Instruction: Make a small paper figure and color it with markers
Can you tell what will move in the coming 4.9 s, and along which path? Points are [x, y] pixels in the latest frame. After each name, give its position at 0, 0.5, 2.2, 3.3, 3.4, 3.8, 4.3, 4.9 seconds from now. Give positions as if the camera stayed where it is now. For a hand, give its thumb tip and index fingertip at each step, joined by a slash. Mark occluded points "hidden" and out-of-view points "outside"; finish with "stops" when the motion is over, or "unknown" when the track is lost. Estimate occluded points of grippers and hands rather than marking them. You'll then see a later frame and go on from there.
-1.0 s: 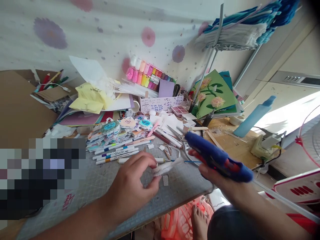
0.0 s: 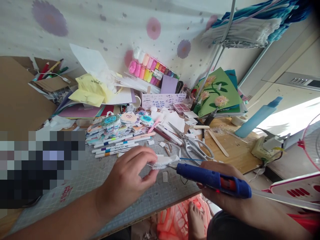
blue hot glue gun: [213, 180] [201, 197] [261, 138] stops
round white paper figure: [164, 161] [160, 162] [148, 143] [156, 149] [156, 149] [160, 149] [150, 145] [156, 157]
thin blue paintbrush: [191, 159] [191, 159] [191, 159] hidden hidden hidden [182, 158] [237, 151]
left hand: [152, 164]/[158, 164] [154, 166]/[153, 165] [143, 143]/[153, 141] [148, 148]/[155, 147] [150, 147]/[155, 147] [156, 152]/[154, 150] [151, 151]/[149, 144] [158, 158]/[158, 147]
right hand: [203, 188]/[206, 188] [201, 188]/[198, 189] [195, 164]/[192, 144] [170, 161]/[181, 148] [168, 160]/[180, 148] [172, 153]/[178, 146] [190, 158]/[182, 158] [223, 148]/[222, 150]

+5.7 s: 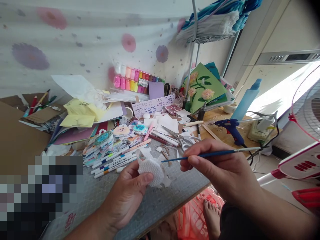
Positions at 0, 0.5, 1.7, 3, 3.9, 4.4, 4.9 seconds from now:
round white paper figure: [151, 171] [151, 172] [146, 159] [157, 171] [161, 180] [167, 185] [167, 194]
thin blue paintbrush: [211, 154] [212, 159] [167, 157] [185, 169] stops
small white paper strip: [167, 182] [167, 182] hidden [174, 161] [178, 159] [175, 183] [174, 188]
left hand: [154, 173]/[154, 163] [154, 173]/[153, 159] [148, 161]/[147, 154] [156, 174]/[156, 173] [160, 184]/[162, 178] [162, 190]/[169, 185] [164, 198]/[173, 193]
right hand: [185, 159]/[186, 161] [185, 163]/[184, 165] [169, 182]/[166, 184] [178, 164]/[177, 165] [177, 157]/[181, 165] [177, 185]/[189, 194] [175, 192]/[187, 189]

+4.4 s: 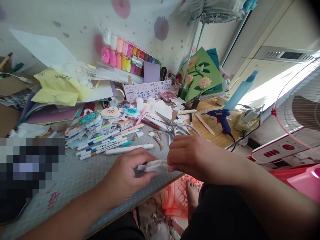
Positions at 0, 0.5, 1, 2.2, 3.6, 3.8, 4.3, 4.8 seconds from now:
round white paper figure: [157, 166] [157, 174] [153, 159] [152, 163] [158, 175] [158, 177] [155, 173] [151, 176]
thin blue paintbrush: [170, 139] [170, 139] [170, 139] [202, 133] [193, 135] [194, 137] [199, 148] [201, 149]
small white paper strip: [166, 163] [164, 168] [158, 149] [157, 151] [162, 159] [162, 161] [159, 154] [157, 155]
left hand: [152, 171]/[159, 166] [154, 177]/[163, 173] [155, 162]/[156, 155] [155, 162]/[152, 159] [159, 171]/[158, 170] [159, 173]/[159, 171] [155, 165]/[156, 164] [149, 165]/[151, 164]
right hand: [168, 165]/[179, 173] [166, 172]/[177, 169] [181, 138]/[179, 139] [182, 141]/[179, 144] [174, 148]/[175, 149] [175, 152]/[174, 154] [176, 158]/[175, 162] [181, 162]/[176, 165]

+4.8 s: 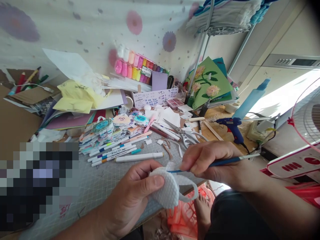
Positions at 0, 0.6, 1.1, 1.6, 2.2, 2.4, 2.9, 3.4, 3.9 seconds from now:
round white paper figure: [166, 189] [164, 181] [163, 183] [178, 187] outside outside outside outside [183, 225]
thin blue paintbrush: [220, 162] [177, 146] [172, 146] [187, 152] hidden hidden hidden hidden [205, 178]
small white paper strip: [170, 166] [170, 166] [166, 165] [167, 169] [205, 206] [214, 214] [215, 231] [205, 219] [158, 222]
left hand: [165, 176]/[165, 176] [168, 174]/[166, 170] [168, 174]/[166, 172] [181, 182]/[174, 179] [228, 232]/[212, 228] outside outside outside/[208, 234] [188, 227]/[176, 208]
right hand: [198, 176]/[196, 180] [172, 163]/[175, 165] [166, 162]/[169, 164] [180, 177]/[180, 170] unknown

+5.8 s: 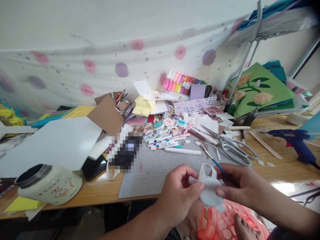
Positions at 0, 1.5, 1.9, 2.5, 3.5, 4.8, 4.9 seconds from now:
round white paper figure: [210, 190] [188, 152] [191, 158] [189, 161] [187, 166] [180, 146] [181, 145]
thin blue paintbrush: [216, 163] hidden hidden [200, 153] [203, 152] [186, 134] [186, 133]
small white paper strip: [193, 181] [177, 148] [180, 150] [179, 152] hidden hidden hidden
left hand: [205, 184]/[199, 183] [188, 150]/[183, 150] [187, 157]/[184, 152] [184, 160]/[184, 157] [179, 161]/[186, 157] [178, 141]/[179, 139] [178, 140]/[178, 138]

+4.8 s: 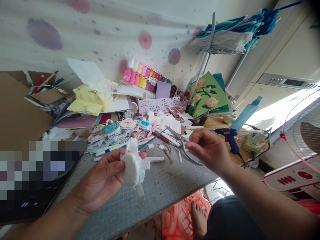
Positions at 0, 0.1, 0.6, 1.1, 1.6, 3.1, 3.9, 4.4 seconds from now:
round white paper figure: [133, 167] [134, 166] [131, 157] [145, 177] [137, 157] [143, 165] [146, 174] [143, 174]
thin blue paintbrush: [146, 143] [147, 142] [146, 135] hidden hidden [164, 131] stops
white marker pen: [149, 160] [149, 160] [149, 160] [149, 160] [149, 160] [159, 154] [185, 127] [184, 138]
left hand: [129, 162]/[133, 156] [130, 160]/[132, 153] [127, 156]/[126, 148] [141, 175]/[140, 168] [133, 153]/[131, 151] [140, 164]/[139, 154] [139, 169]/[140, 163] [133, 160]/[136, 169]
right hand: [183, 146]/[193, 149] [184, 146]/[186, 146] [170, 214]/[179, 216] [167, 154]/[161, 146] [169, 135]/[167, 127] [178, 155]/[168, 157] [182, 139]/[182, 137] [180, 147]/[180, 143]

